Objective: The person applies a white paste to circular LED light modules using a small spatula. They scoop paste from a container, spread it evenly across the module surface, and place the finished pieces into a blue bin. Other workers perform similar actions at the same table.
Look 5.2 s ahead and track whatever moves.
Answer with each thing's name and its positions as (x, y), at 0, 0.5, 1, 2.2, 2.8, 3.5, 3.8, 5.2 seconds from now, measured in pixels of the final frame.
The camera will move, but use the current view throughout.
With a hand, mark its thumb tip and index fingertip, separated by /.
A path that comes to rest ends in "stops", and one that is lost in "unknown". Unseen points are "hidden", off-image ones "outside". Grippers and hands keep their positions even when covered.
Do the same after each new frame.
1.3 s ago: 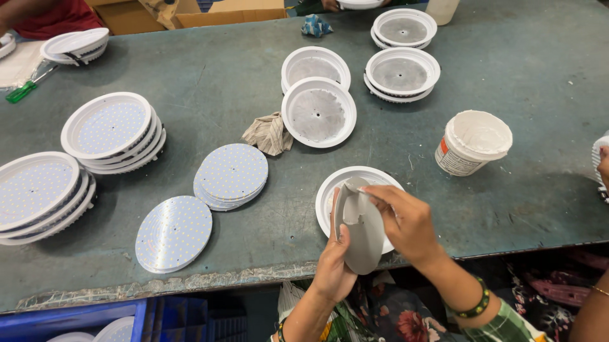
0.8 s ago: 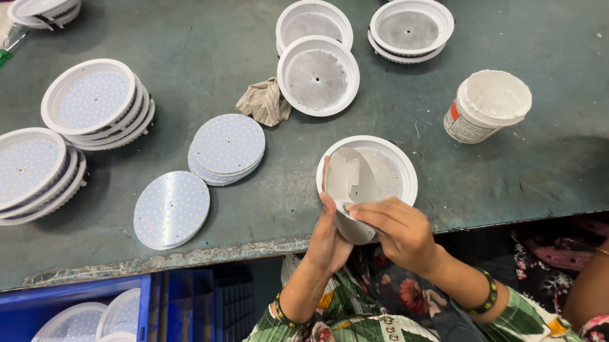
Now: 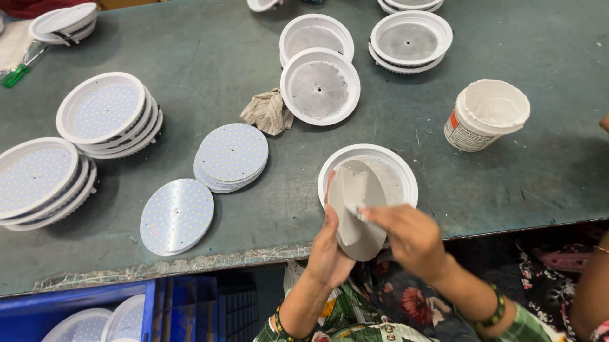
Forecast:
round LED module disc with white paste: (357, 209) (357, 215) (352, 206) (353, 208) (349, 204) (336, 196) (348, 199) (344, 208)
small metal spatula with dark grip: (355, 211) (369, 182) (380, 210) (377, 206) (380, 234) (362, 232) (343, 209) (361, 243)
left hand: (323, 205)/(334, 173) (319, 207)/(335, 178) (316, 206)/(324, 175) (313, 203)/(326, 174) (310, 201)/(321, 172) (299, 203)/(307, 171) (314, 200)/(319, 169) (303, 202)/(313, 173)
right hand: (387, 223)/(367, 211) (385, 189)/(374, 181) (397, 220)/(386, 210) (403, 217)/(387, 208) (404, 241)/(390, 231) (381, 235)/(368, 225) (370, 216)/(357, 207) (384, 251)/(368, 241)

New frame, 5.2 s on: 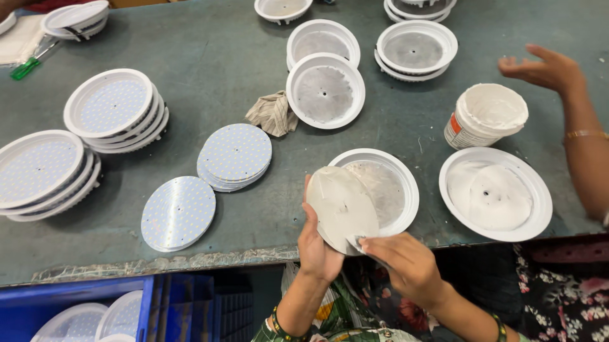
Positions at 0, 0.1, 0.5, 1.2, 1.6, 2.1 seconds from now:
round LED module disc with white paste: (343, 210) (336, 209) (342, 169) (343, 157) (294, 166) (328, 196)
small metal spatula with dark grip: (360, 245) (361, 249) (427, 206) (458, 203) (424, 209) (416, 168)
left hand: (303, 203)/(313, 174) (297, 202)/(308, 174) (351, 174)/(344, 139) (335, 154)/(344, 133) (248, 173)/(273, 154) (281, 192)/(310, 181)
right hand: (382, 254)/(367, 243) (383, 256)/(369, 248) (434, 210)/(432, 199) (468, 208)/(468, 199) (431, 210)/(424, 205) (427, 169)/(422, 164)

